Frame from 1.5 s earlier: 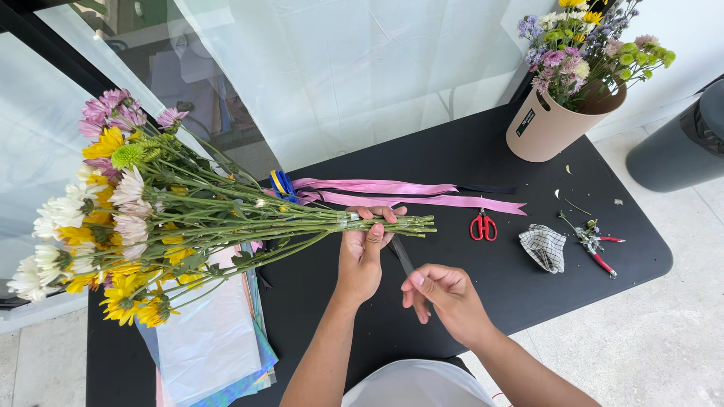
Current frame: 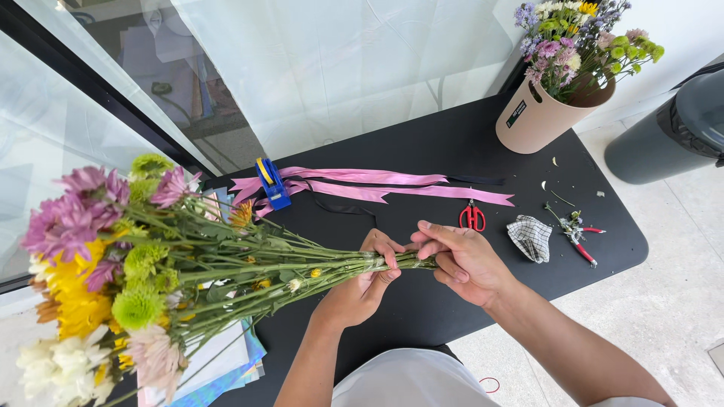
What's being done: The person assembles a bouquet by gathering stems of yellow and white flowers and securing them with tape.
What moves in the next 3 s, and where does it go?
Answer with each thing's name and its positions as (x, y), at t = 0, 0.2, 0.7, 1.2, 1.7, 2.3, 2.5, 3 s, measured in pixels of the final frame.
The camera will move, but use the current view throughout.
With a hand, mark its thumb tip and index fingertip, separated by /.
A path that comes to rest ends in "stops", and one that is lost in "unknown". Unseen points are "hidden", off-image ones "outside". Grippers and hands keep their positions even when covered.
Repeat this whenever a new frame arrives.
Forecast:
bouquet of mixed flowers: (198, 283) (208, 272) (208, 237) (214, 218) (288, 144) (308, 131) (317, 135) (309, 135)
left hand: (396, 264)/(389, 268) (401, 272)/(393, 274) (390, 268)/(383, 268) (383, 257)/(377, 254) (399, 271)/(398, 274) (399, 261)/(406, 241) (397, 249)/(390, 219) (377, 240)/(381, 226)
right hand: (427, 228)/(417, 236) (431, 237)/(416, 246) (445, 271)/(442, 255) (402, 270)/(402, 245) (390, 289)/(416, 303) (391, 279)/(405, 296) (380, 266)/(394, 285) (399, 263)/(375, 267)

